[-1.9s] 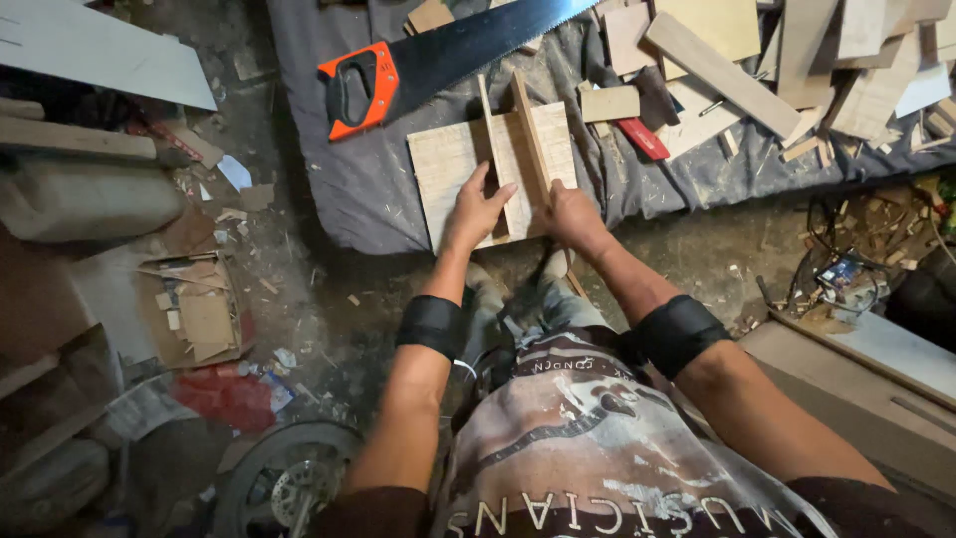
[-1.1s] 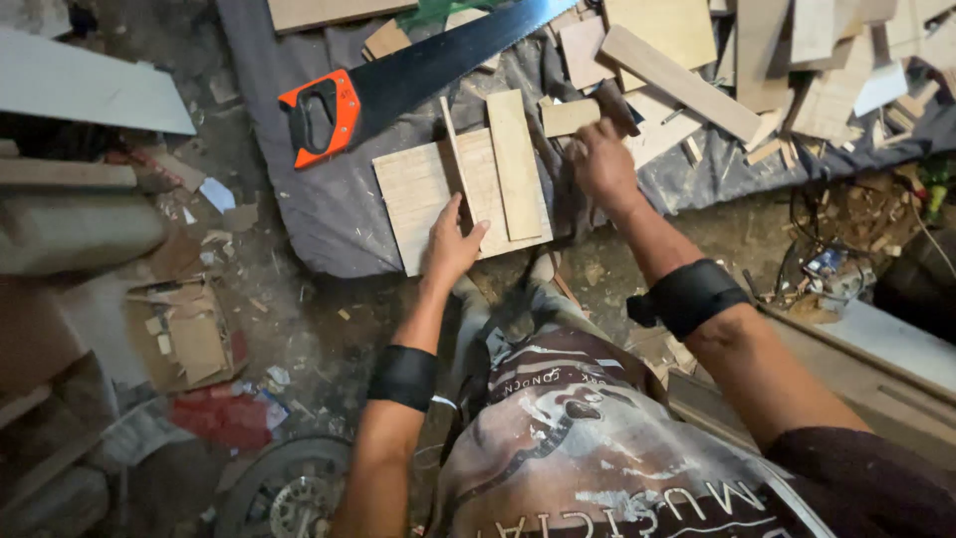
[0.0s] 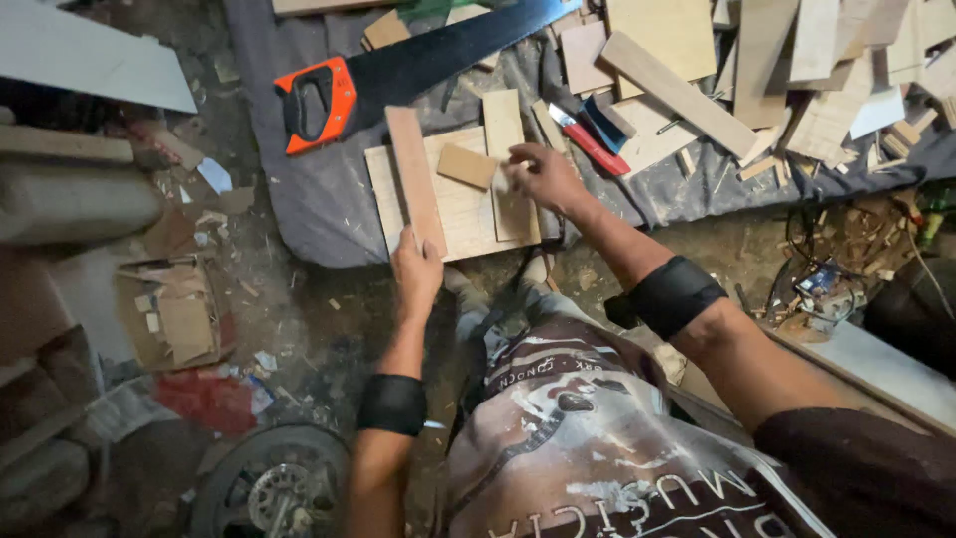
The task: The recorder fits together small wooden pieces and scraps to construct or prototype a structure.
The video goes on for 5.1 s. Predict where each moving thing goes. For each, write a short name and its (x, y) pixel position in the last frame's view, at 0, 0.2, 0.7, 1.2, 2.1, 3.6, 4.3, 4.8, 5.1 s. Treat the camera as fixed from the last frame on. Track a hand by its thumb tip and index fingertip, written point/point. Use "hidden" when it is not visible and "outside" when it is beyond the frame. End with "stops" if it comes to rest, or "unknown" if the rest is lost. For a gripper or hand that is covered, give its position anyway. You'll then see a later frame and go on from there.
thick tan wooden block: (387, 31) (387, 31) (387, 31) (387, 31) (350, 11) (387, 167) (403, 207) (439, 215) (452, 216)
small pinkish wooden rectangle: hidden hidden hidden (350, 41) hidden (400, 192) (411, 228) (415, 215) (422, 223)
pinkish square plywood piece: (587, 57) (587, 57) (587, 57) (587, 57) (587, 57) (569, 108) (529, 164) stops
left hand: (427, 243)/(414, 226) (423, 252)/(403, 231) (411, 243)/(394, 227) (339, 83)/(330, 65) (340, 8)/outside (376, 175)/(367, 163) (395, 226)/(381, 183) (429, 239)/(424, 191) (431, 247)/(426, 194)
right hand: (513, 173)/(511, 156) (560, 125)/(563, 106) (465, 80)/(453, 56) (426, 59)/(408, 43) (548, 142)/(557, 123) (595, 134)/(614, 122) (553, 188)/(558, 180) (459, 252)/(445, 193) (465, 244)/(456, 196)

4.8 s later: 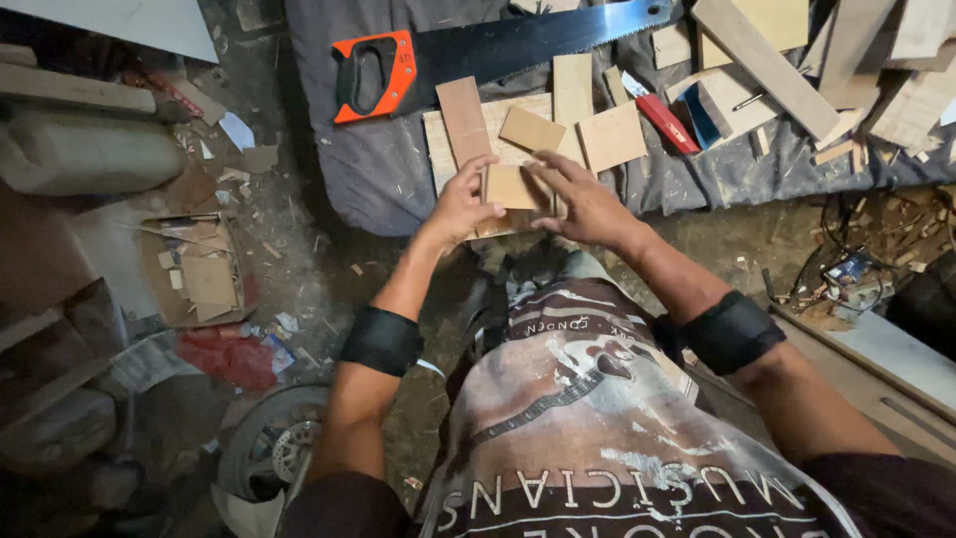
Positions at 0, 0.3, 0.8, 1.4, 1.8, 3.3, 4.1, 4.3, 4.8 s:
thick tan wooden block: (515, 187) (531, 188) (673, 91) stops
small pinkish wooden rectangle: (485, 185) (494, 194) (506, 191) (562, 194) (631, 155) hidden (601, 140) stops
pinkish square plywood piece: (612, 138) (612, 138) (612, 138) (612, 138) (612, 138) (566, 195) (533, 190) (528, 185) (548, 165)
left hand: (500, 212)/(497, 159) (505, 221)/(500, 163) (494, 216)/(489, 172) (531, 200)/(530, 186) (535, 202)/(534, 182) (548, 227)/(540, 171) (513, 226)/(522, 193) (521, 223)/(514, 190) (516, 209)/(494, 168)
right hand: (539, 227)/(533, 164) (546, 219)/(540, 167) (686, 103)/(680, 103) (589, 188)/(581, 169) (655, 162)/(655, 125) (595, 216)/(581, 168) (605, 183)/(596, 138) (588, 167)/(582, 148) (585, 161)/(576, 150)

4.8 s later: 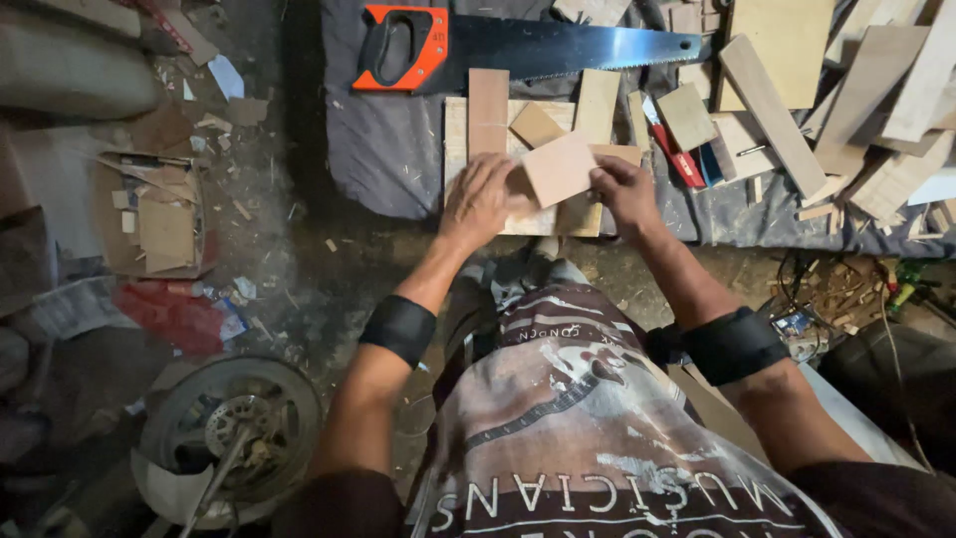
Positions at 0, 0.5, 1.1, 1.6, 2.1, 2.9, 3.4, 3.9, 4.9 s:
small tan wooden block: (535, 126) (554, 136) (544, 158) (541, 169) (543, 166) (557, 171) (557, 166) (564, 173) (574, 179)
pinkish square plywood piece: (559, 169) (623, 183) (569, 181) (564, 186) (565, 189) (588, 159) (593, 158) (595, 162) (610, 168)
left hand: (521, 206)/(508, 162) (542, 135)/(548, 121) (544, 165)/(544, 164) (540, 171)/(544, 165) (546, 179)/(550, 165) (533, 186)/(558, 181) (553, 208)/(555, 140) (558, 213)/(567, 140) (552, 220)/(562, 152)
right hand: (594, 172)/(587, 161) (658, 189)/(649, 178) (601, 164)/(588, 151) (592, 164)/(577, 150) (594, 168)/(580, 157) (589, 179)/(593, 156) (574, 183)/(588, 154) (573, 186)/(589, 162) (590, 192)/(596, 159)

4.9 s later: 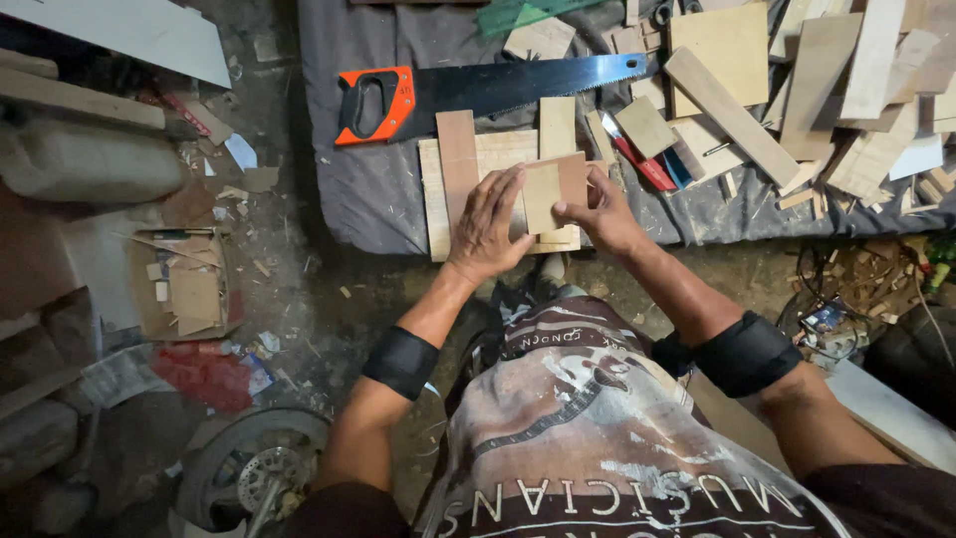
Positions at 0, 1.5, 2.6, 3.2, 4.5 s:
small tan wooden block: (541, 197) hidden (501, 168) stops
small pinkish wooden rectangle: (587, 165) (587, 165) (571, 200) hidden hidden
pinkish square plywood piece: (571, 182) (623, 190) (599, 202) (575, 195) (548, 167)
left hand: (527, 237)/(520, 174) (571, 198)/(559, 144) (580, 235)/(577, 179) (557, 213)/(556, 178) (519, 190)/(507, 163)
right hand: (558, 207)/(561, 176) (636, 192)/(632, 185) (612, 198)/(597, 178) (594, 190)/(585, 170) (575, 177)/(579, 150)

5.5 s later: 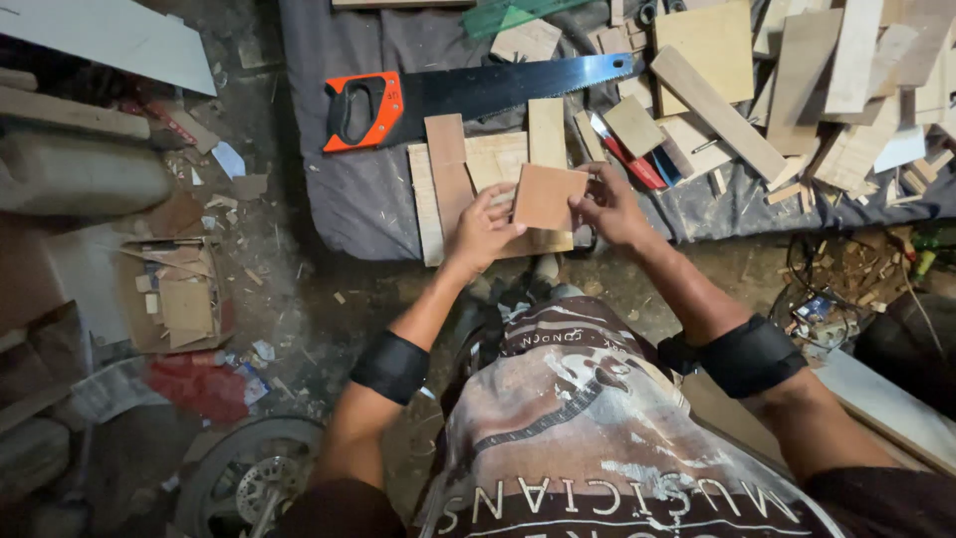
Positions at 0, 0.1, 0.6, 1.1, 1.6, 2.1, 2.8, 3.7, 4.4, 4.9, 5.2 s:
small tan wooden block: (491, 164) (491, 164) (491, 164) (491, 164) (491, 164) (491, 164) (492, 184) (486, 182) (498, 195) (506, 205) (516, 203)
small pinkish wooden rectangle: hidden hidden hidden hidden (507, 229) (503, 219) (553, 139) stops
pinkish square plywood piece: (550, 197) (540, 202) (516, 214) (517, 213) (573, 158) (556, 210) (592, 190) (521, 176) (510, 179) (507, 214) (514, 233)
left hand: (522, 228)/(514, 186) (516, 232)/(506, 189) (498, 238)/(488, 203) (498, 233)/(487, 199) (489, 241)/(483, 211) (486, 228)/(480, 199) (491, 201)/(477, 155) (496, 207)/(486, 172) (495, 200)/(486, 172) (492, 213)/(492, 186) (492, 215)/(487, 205)
right hand: (572, 199)/(578, 173) (563, 200)/(569, 173) (537, 208)/(540, 188) (539, 202)/(542, 190) (604, 149)/(602, 142) (567, 175)/(555, 172) (615, 173)/(609, 159) (553, 169)/(554, 154) (516, 222)/(509, 175) (540, 224)/(514, 205) (530, 203)/(524, 185)

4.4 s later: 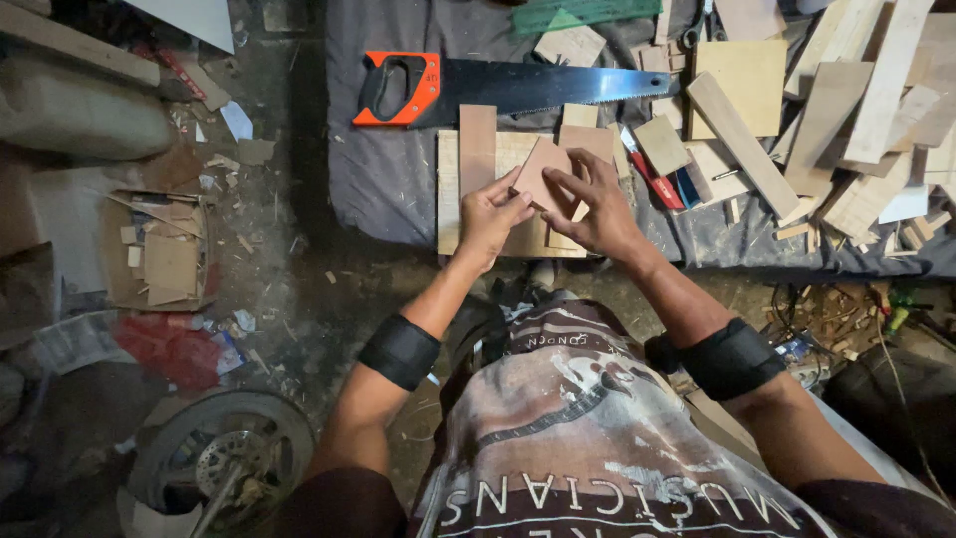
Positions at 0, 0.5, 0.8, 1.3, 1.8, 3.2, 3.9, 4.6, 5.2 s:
small tan wooden block: (528, 191) (535, 202) (545, 202) (537, 210) (539, 200) (532, 200) (547, 201) (494, 179) (488, 208)
pinkish square plywood piece: (547, 176) (537, 211) (541, 230) (536, 240) (537, 232) (528, 232) (548, 228) (521, 212) (501, 201)
left hand: (527, 195)/(521, 167) (522, 207)/(525, 181) (522, 209)/(517, 199) (514, 218)/(514, 187) (516, 208)/(504, 177) (511, 211)/(503, 179) (527, 212)/(518, 185) (479, 199)/(485, 168) (495, 212)/(497, 186)
right hand: (547, 219)/(548, 171) (568, 224)/(544, 203) (563, 202)/(557, 185) (560, 236)/(557, 185) (563, 225)/(562, 178) (561, 223)/(562, 175) (568, 209)/(566, 199) (509, 187)/(508, 182) (512, 214)/(502, 183)

